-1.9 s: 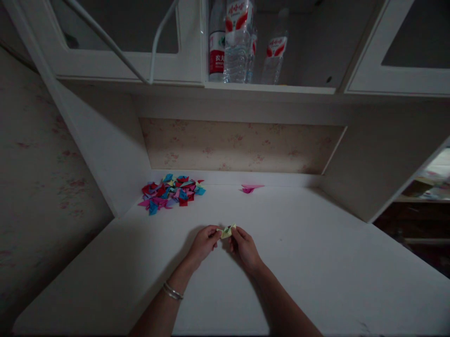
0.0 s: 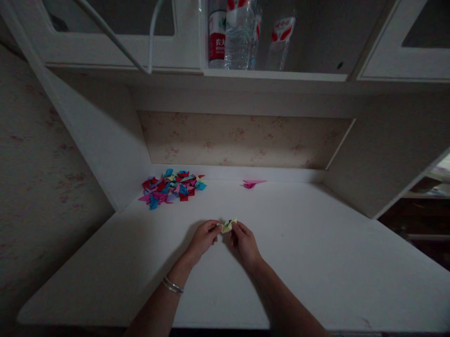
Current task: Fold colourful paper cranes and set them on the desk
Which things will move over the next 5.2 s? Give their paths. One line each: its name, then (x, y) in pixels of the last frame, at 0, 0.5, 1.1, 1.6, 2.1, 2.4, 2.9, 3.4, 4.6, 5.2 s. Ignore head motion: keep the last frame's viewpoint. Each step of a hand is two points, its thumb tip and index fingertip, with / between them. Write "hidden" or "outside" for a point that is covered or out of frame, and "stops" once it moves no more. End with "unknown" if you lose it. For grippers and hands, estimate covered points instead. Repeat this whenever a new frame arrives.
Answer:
yellow-green paper crane: (227, 227) (239, 204) (251, 192) stops
left hand: (223, 226)/(222, 226) (232, 204)/(232, 205) (247, 191)/(248, 191) (247, 190)/(248, 187) (248, 190)/(248, 187) (247, 190)/(245, 185) (229, 204)/(229, 203) (221, 223)/(220, 223) (224, 231)/(225, 230) (224, 231)/(224, 231)
right hand: (232, 221)/(230, 230) (247, 215)/(244, 217) (235, 231)/(229, 236) (233, 231)/(226, 234) (233, 230)/(227, 233) (235, 229)/(228, 232) (236, 224)/(231, 228) (236, 223)/(233, 228) (233, 234)/(229, 238) (233, 234)/(229, 239)

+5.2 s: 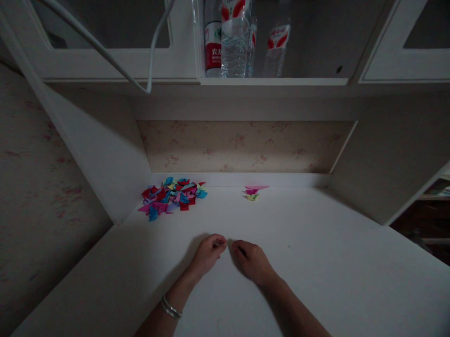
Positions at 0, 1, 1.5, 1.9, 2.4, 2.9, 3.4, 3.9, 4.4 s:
red paper crane: (184, 206) (184, 206) (186, 209) (218, 227) (226, 239) (226, 233) stops
left hand: (227, 244)/(227, 244) (219, 240)/(220, 239) (216, 236)/(217, 236) (210, 226)/(212, 227) (220, 233)/(220, 236) stops
right hand: (236, 248)/(232, 253) (188, 212)/(187, 209) (188, 209)/(187, 211) (223, 227)/(221, 229) (233, 236)/(231, 237) (234, 234)/(234, 236) (234, 234)/(233, 236) (235, 233)/(233, 235) (233, 233)/(230, 238)

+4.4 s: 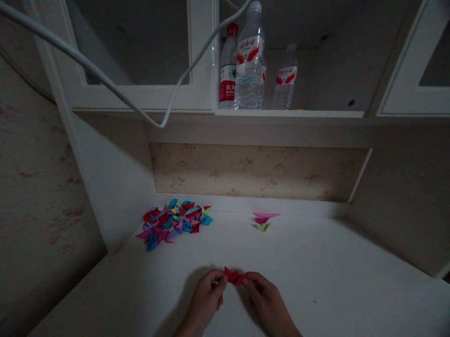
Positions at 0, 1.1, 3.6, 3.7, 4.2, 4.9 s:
red paper crane: (234, 277) (259, 231) (267, 218) (269, 220) (271, 221) (273, 222)
left hand: (229, 274)/(230, 279) (230, 280)/(231, 287) (232, 281)/(231, 288) stops
right hand: (244, 279)/(240, 284) (267, 234)/(265, 235) unknown

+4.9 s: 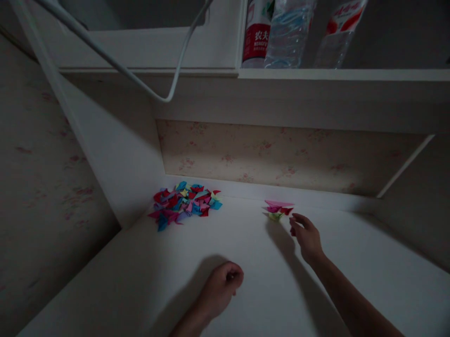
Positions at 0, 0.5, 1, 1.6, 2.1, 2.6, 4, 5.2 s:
red paper crane: (204, 212) (204, 212) (204, 212) (204, 212) (204, 212) (204, 212) (208, 216) (249, 265)
left hand: (242, 274)/(242, 279) (241, 278)/(241, 279) (244, 281)/(245, 283) (245, 282)/(244, 285) (245, 283)/(245, 286) (231, 255)/(230, 256) (206, 217)/(202, 218) (243, 263)/(244, 266)
right hand: (291, 221)/(291, 215) (238, 278)/(233, 276) (240, 278)/(234, 279) (239, 278)/(234, 280) (239, 278)/(235, 280) (246, 272)/(235, 268) (240, 271)/(233, 282) (261, 265)/(254, 268)

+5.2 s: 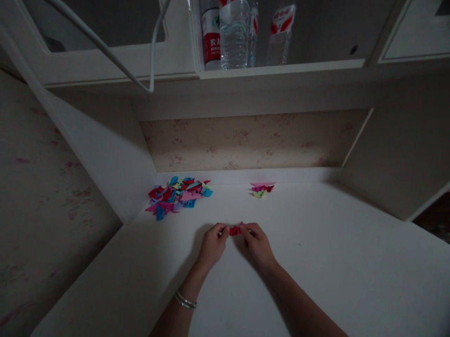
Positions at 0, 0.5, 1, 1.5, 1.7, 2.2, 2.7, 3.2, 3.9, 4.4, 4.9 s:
red paper crane: (235, 230) (237, 230) (237, 231) (237, 230) (237, 230) (236, 231) (238, 231) (240, 224) (262, 200) stops
left hand: (229, 228)/(231, 232) (230, 229)/(231, 231) (232, 231)/(232, 234) (233, 233)/(233, 234) (232, 232)/(232, 235) (232, 231)/(232, 236) (233, 232)/(234, 238) (234, 226)/(236, 228) (259, 201)/(258, 204) (257, 199)/(258, 202) (255, 208)/(257, 211)
right hand: (242, 226)/(239, 231) (243, 226)/(238, 231) (244, 226)/(240, 233) (244, 226)/(240, 233) (244, 226)/(240, 232) (244, 225)/(239, 233) (245, 225)/(240, 232) (236, 239)/(231, 245) (223, 271)/(224, 272) (223, 272)/(224, 272) (221, 269)/(226, 274)

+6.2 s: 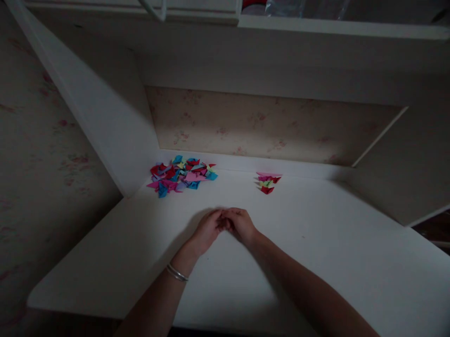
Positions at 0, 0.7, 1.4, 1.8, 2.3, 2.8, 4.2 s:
pink folded paper: (193, 177) (193, 177) (214, 178) (231, 215) stops
left hand: (225, 213)/(226, 215) (221, 210)/(222, 210) (210, 200)/(218, 207) (225, 210)/(228, 211) (231, 219)/(232, 215) stops
right hand: (223, 212)/(221, 219) (201, 186)/(198, 182) (223, 195)/(216, 187) (243, 231)/(234, 218) (251, 220)/(250, 213) (253, 218)/(252, 217) (249, 224)/(243, 218)

